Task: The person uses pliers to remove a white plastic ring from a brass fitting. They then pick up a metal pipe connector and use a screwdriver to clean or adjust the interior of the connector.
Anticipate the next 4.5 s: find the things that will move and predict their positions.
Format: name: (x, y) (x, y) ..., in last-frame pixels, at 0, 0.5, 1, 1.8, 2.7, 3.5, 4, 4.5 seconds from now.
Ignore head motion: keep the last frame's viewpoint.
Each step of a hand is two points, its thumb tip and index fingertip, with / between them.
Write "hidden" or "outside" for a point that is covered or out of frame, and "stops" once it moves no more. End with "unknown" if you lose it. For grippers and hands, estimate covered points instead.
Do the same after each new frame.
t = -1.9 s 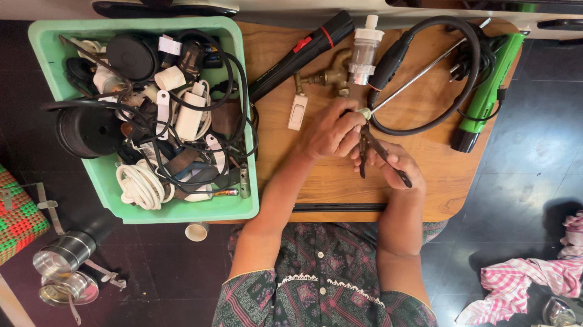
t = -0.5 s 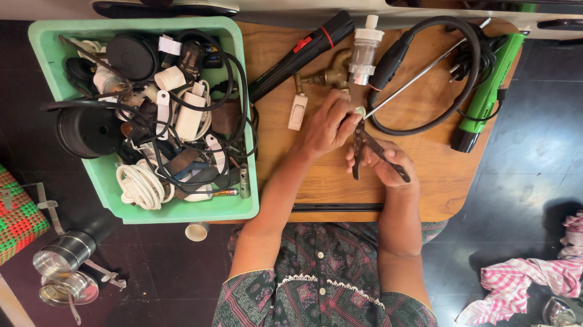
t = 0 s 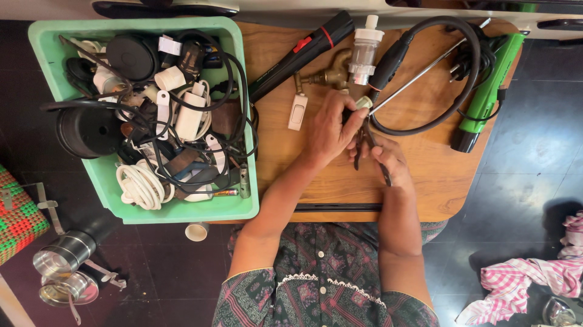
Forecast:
dark metal pliers: (368, 144) (372, 144) (370, 147) (372, 150) (377, 156) (383, 142) (377, 151) (377, 152)
left hand: (364, 111)/(351, 107) (367, 115)/(359, 100) (366, 118)/(357, 113) (353, 115)/(355, 107) (374, 133)/(369, 128) (357, 108)/(346, 88) (347, 132)/(360, 127) (349, 135)/(362, 130)
right hand: (378, 149)/(361, 152) (385, 152)/(368, 156) (384, 157)/(368, 162) (395, 157)/(380, 170) (395, 151)/(387, 168) (411, 176)/(372, 155) (417, 154)/(379, 168) (414, 153)/(381, 169)

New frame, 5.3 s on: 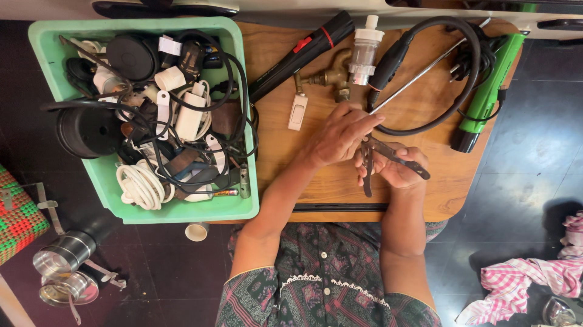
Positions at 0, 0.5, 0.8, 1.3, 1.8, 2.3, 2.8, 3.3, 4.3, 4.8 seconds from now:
dark metal pliers: (379, 153) (375, 152) (381, 153) (363, 142) (367, 152) (371, 158) (373, 159) (367, 152) (361, 136) (384, 126)
black and cream pipe connector: hidden hidden hidden (356, 107) (353, 119) (354, 121) (354, 122) (354, 124) (336, 117) (354, 116)
left hand: (374, 141)/(383, 113) (369, 149)/(381, 116) (377, 164)/(384, 125) (358, 107)/(357, 88) (357, 115)/(350, 111) (360, 136)/(348, 134) (371, 141)/(356, 138) (353, 112)/(349, 116) (323, 92)/(331, 106) (361, 107)/(347, 105)
right hand: (408, 150)/(374, 164) (400, 152)/(363, 157) (406, 148)/(387, 163) (382, 160)/(355, 150) (407, 164)/(360, 161) (405, 153)/(374, 172) (397, 155)/(380, 172) (394, 156)/(376, 170) (360, 156)/(360, 149) (382, 140)/(396, 132)

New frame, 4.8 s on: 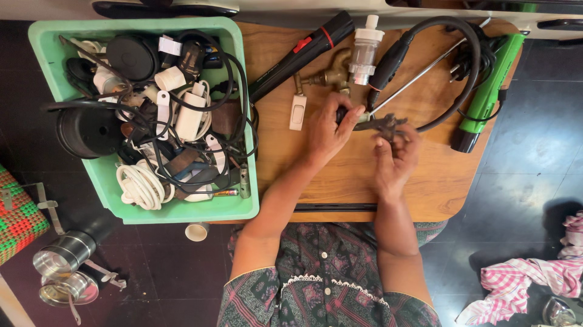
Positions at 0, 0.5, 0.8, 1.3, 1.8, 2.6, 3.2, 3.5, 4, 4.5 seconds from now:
dark metal pliers: (383, 125) (375, 136) (351, 149) (348, 148) (351, 143) (345, 161) (358, 158) (343, 161) (341, 166) (346, 153)
black and cream pipe connector: (353, 115) (336, 113) (341, 118) (351, 128) (360, 128) (352, 138) (363, 126) (344, 130) (339, 151) (350, 136)
left hand: (361, 107)/(347, 105) (331, 95)/(332, 98) (321, 90)/(340, 106) (343, 93)/(353, 120) (354, 108)/(359, 116) (341, 119)/(346, 123) (351, 126)/(351, 120) (344, 101)/(344, 118) (354, 132)/(342, 145) (361, 121)/(366, 114)
right hand: (382, 140)/(396, 132) (386, 142)/(380, 151) (366, 152)/(363, 162) (364, 149)/(362, 160) (369, 137)/(370, 143) (359, 156)/(352, 172) (371, 150)/(360, 168) (359, 156)/(364, 161) (357, 159)/(365, 157) (364, 144)/(369, 149)

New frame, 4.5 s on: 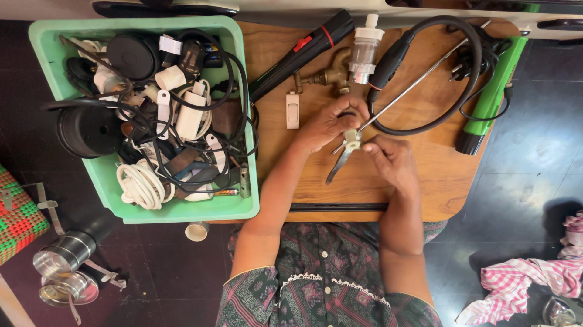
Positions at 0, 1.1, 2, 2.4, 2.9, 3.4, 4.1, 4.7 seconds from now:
dark metal pliers: (347, 153) (350, 154) (352, 153) (345, 153) (340, 137) (357, 133) (365, 132) (368, 134)
black and cream pipe connector: (351, 136) (350, 138) (349, 139) (348, 130) (345, 109) (356, 106) (363, 113) (368, 115)
left hand: (361, 121)/(366, 114) (359, 114)/(356, 135) (357, 113)/(352, 135) (333, 104)/(353, 117) (329, 112)/(332, 98) (344, 107)/(353, 93) (357, 123)/(374, 103) (363, 126)/(376, 106)
right hand: (365, 144)/(370, 149) (365, 143)/(368, 141) (369, 142)/(380, 142) (363, 141)/(364, 151) (355, 132)/(351, 152) (373, 126)/(377, 137) (382, 125)/(387, 136) (387, 128)/(390, 136)

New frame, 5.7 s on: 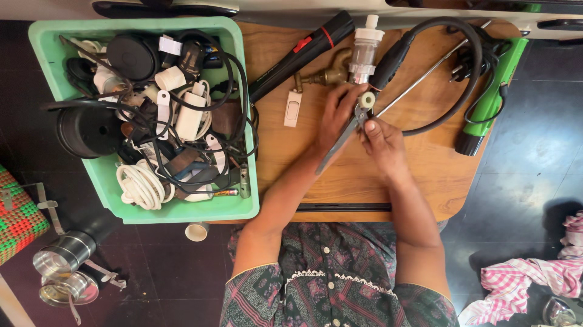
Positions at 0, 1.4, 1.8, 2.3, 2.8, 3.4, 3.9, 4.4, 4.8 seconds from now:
dark metal pliers: (354, 123) (370, 126) (359, 126) (376, 128) (374, 133) (369, 127) (381, 130) (369, 125) (371, 126)
black and cream pipe connector: (365, 101) (373, 106) (373, 103) (365, 99) (372, 112) (377, 104) (360, 93) (370, 100) (370, 101)
left hand: (361, 112)/(362, 85) (368, 116)/(376, 93) (363, 118)/(361, 98) (353, 107)/(365, 83) (364, 130)/(376, 104) (370, 113)/(371, 91) (356, 105)/(358, 78) (366, 113)/(370, 88) (366, 116)/(374, 91)
right hand: (371, 123)/(363, 138) (387, 122)/(385, 139) (376, 131)/(362, 148) (393, 123)/(390, 141) (390, 127)/(390, 141) (384, 125)/(377, 141) (400, 120)/(387, 138) (385, 121)/(381, 139) (387, 122)/(384, 138)

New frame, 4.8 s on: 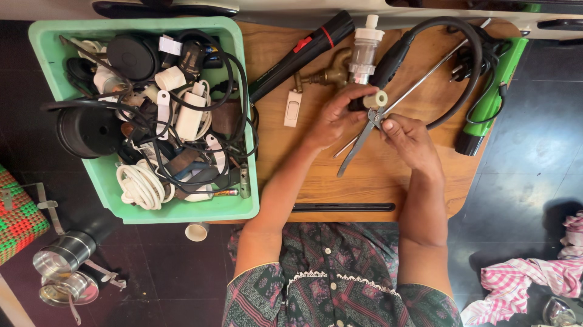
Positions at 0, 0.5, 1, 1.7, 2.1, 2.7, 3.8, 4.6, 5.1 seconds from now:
dark metal pliers: (371, 125) (375, 125) (374, 119) (370, 119) (373, 121) (369, 117) (365, 137) (365, 132) (365, 142)
black and cream pipe connector: (370, 101) (380, 100) (365, 88) (364, 92) (370, 101) (380, 89) (355, 121) (362, 113) (365, 125)
left hand: (366, 116)/(374, 91) (367, 112)/(381, 89) (364, 95)/(365, 80) (359, 104)/(359, 76) (364, 114)/(371, 93) (372, 104)/(374, 91) (351, 87)/(360, 112) (354, 84)/(362, 105) (368, 98)/(369, 118)
right hand: (387, 122)/(384, 138) (392, 118)/(385, 137) (390, 110)/(379, 131) (384, 115)/(383, 131) (388, 118)/(386, 133) (385, 115)/(369, 133) (380, 134)/(387, 137) (380, 126)/(390, 134) (379, 135)/(384, 141)

